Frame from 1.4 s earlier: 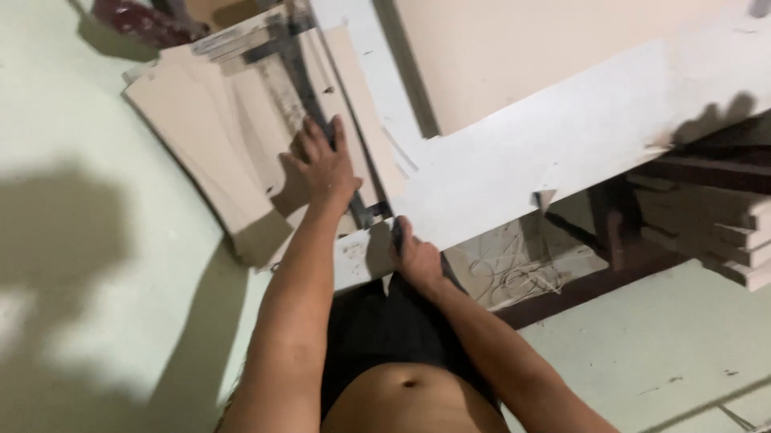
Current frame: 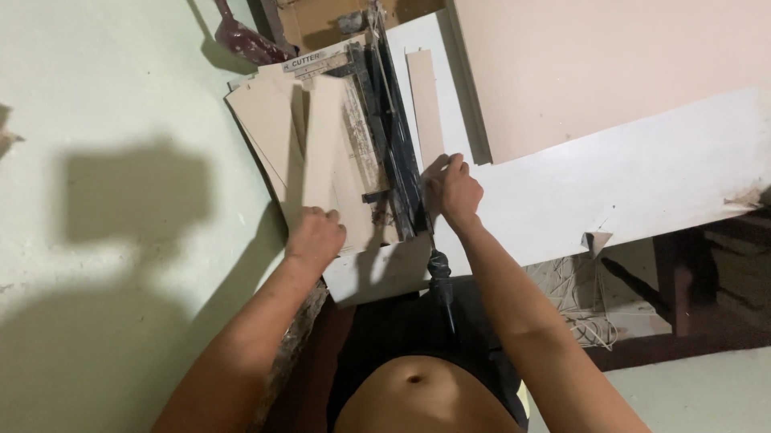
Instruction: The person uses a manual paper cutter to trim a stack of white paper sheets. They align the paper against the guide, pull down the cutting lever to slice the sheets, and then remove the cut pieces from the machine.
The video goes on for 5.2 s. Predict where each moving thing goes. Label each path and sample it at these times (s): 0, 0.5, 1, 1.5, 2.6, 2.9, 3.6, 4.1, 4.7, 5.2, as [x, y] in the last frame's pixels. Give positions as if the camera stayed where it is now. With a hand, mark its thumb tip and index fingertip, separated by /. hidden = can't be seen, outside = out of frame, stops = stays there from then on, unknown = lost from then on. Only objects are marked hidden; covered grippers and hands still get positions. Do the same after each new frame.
beige paper strip: [320, 147] [292, 143] [287, 144] [287, 144] hidden hidden hidden hidden hidden hidden
beige paper strip: [426, 123] [422, 157] [397, 147] [397, 148] [387, 141] [307, 146] [279, 140] stops
large beige paper sheets: [602, 63] [602, 63] [602, 63] [602, 63] [602, 63] [602, 63] [602, 63] [602, 63] [636, 54] [621, 70]
left hand: [321, 233]/[325, 239] [335, 222]/[339, 206] [387, 190]/[386, 163] [405, 190]/[388, 134] [417, 207]/[419, 190] [360, 233]/[359, 239] [311, 181]/[258, 152] [332, 187]/[283, 153] [355, 193]/[325, 159] [377, 198]/[360, 171]
right hand: [435, 183]/[454, 169] [437, 201]/[437, 201] [424, 182]/[422, 159] [426, 189]/[421, 175] [426, 295]/[448, 245] [435, 273]/[438, 247] [504, 261]/[518, 244] [546, 134]/[553, 148] [576, 122]/[579, 136] [571, 131]/[565, 155]

